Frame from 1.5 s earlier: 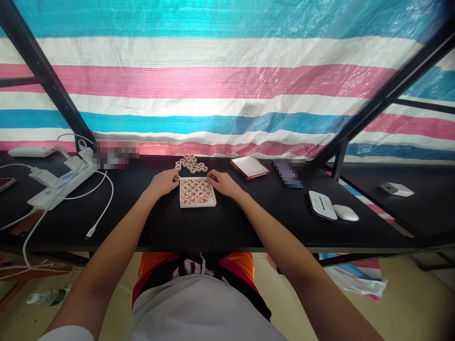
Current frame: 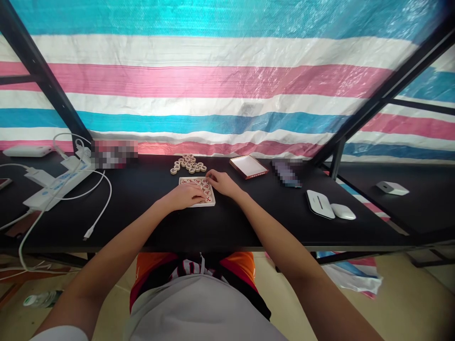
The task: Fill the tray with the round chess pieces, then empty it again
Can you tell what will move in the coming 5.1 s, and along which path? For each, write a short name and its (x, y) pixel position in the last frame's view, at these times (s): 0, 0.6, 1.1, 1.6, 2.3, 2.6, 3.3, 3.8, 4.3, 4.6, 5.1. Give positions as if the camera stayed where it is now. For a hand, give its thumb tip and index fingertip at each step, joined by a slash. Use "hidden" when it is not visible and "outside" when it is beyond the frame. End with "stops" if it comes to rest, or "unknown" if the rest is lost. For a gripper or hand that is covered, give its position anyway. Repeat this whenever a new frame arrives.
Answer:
round wooden chess piece: (173, 170) (173, 171) (173, 174) (184, 175) (184, 181) stops
round wooden chess piece: (176, 167) (176, 167) (176, 167) (176, 167) (176, 167) (177, 168) (174, 176) (176, 179) (179, 177) (177, 176) (186, 184)
left hand: (205, 198)/(207, 201) (173, 176)/(173, 173) (174, 175)/(171, 177) (183, 179)/(185, 172) (175, 170)/(176, 167) (172, 174)/(176, 167) (176, 179)/(176, 174) (178, 181)/(180, 182) (178, 179)/(178, 178) (177, 178)/(174, 178) (192, 188)/(193, 184)

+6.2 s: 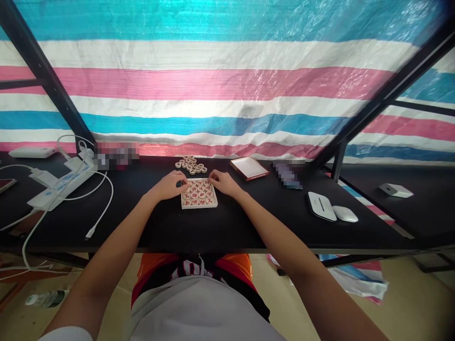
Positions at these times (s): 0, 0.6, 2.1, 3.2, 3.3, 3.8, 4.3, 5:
round wooden chess piece: (178, 165) (178, 165) (183, 193) stops
left hand: (189, 185)/(187, 187) (175, 175)/(175, 167) (192, 199)/(187, 197) (190, 198)/(191, 193) (190, 198)/(192, 194) (189, 198)/(190, 196) (189, 199)/(194, 189) (173, 176)/(184, 169)

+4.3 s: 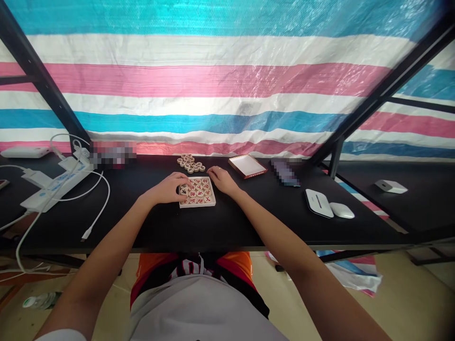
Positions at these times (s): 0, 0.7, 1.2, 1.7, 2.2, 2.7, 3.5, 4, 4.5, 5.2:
round wooden chess piece: hidden hidden (184, 171) (171, 179) (187, 196) stops
left hand: (187, 198)/(192, 188) (170, 175)/(181, 168) (174, 173)/(183, 171) (175, 182)/(172, 182) (193, 202)/(194, 197) (192, 198)/(189, 196) (190, 200)/(194, 192) (187, 198)/(193, 192) (181, 174)/(185, 176) (177, 169)/(183, 162)

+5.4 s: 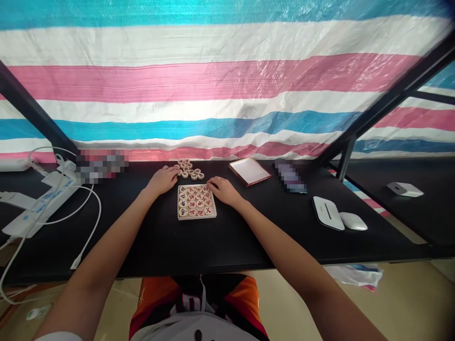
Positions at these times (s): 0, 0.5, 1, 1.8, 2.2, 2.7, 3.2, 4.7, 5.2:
round wooden chess piece: (178, 171) (169, 180) (171, 182) (190, 189) stops
round wooden chess piece: (185, 174) (185, 174) (185, 174) (185, 174) (185, 174) (185, 174) (185, 174) (188, 196) (189, 196)
left hand: (175, 177)/(179, 172) (169, 183)/(168, 184) (173, 184)/(174, 181) (189, 192)/(192, 192) (189, 191)/(192, 193) (192, 197)/(193, 194) (175, 181)/(183, 179) (192, 199)/(193, 201) (194, 203)/(193, 198)

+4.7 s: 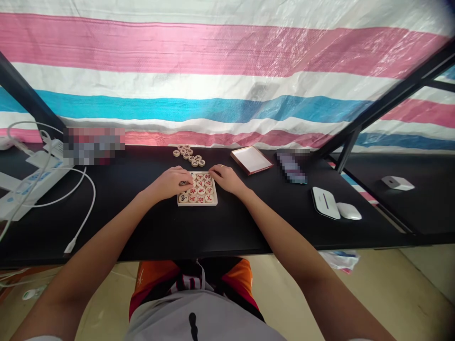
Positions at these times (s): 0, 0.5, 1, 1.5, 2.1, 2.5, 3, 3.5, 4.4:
round wooden chess piece: (201, 162) (201, 162) (201, 162) (201, 163) (213, 168) (215, 166) (193, 189) stops
left hand: (193, 185)/(194, 187) (196, 189)/(194, 185) (194, 185)/(195, 176) (193, 185)/(195, 174) (193, 185)/(194, 176) (193, 192)/(194, 174) (188, 182)/(188, 171) (174, 166)/(177, 168) (176, 165)/(186, 159)
right hand: (210, 172)/(208, 176) (210, 172)/(208, 175) (208, 171)/(205, 172) (201, 172)/(194, 167) (217, 171)/(209, 167) (215, 168)/(212, 163) (194, 195)/(194, 194) (207, 173)/(203, 172) (206, 174)/(203, 174)

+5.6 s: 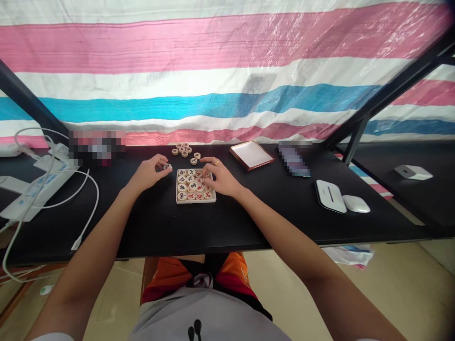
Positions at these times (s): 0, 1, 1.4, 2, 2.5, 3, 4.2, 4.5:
round wooden chess piece: (166, 167) (188, 187) (190, 194) stops
round wooden chess piece: (193, 161) (193, 161) (193, 161) (210, 163) (204, 169) (198, 173) stops
round wooden chess piece: (197, 155) (197, 155) (197, 155) (197, 155) (197, 155) (197, 155) (214, 167) (209, 170)
left hand: (172, 169)/(169, 164) (189, 179)/(190, 180) (179, 171)/(182, 170) stops
right hand: (204, 179)/(201, 177) (201, 173)/(197, 171) (196, 171)/(191, 164) (210, 165)/(207, 167) (204, 173)/(203, 170) (202, 172)/(196, 171) (212, 171)/(211, 167) (208, 174)/(206, 168)

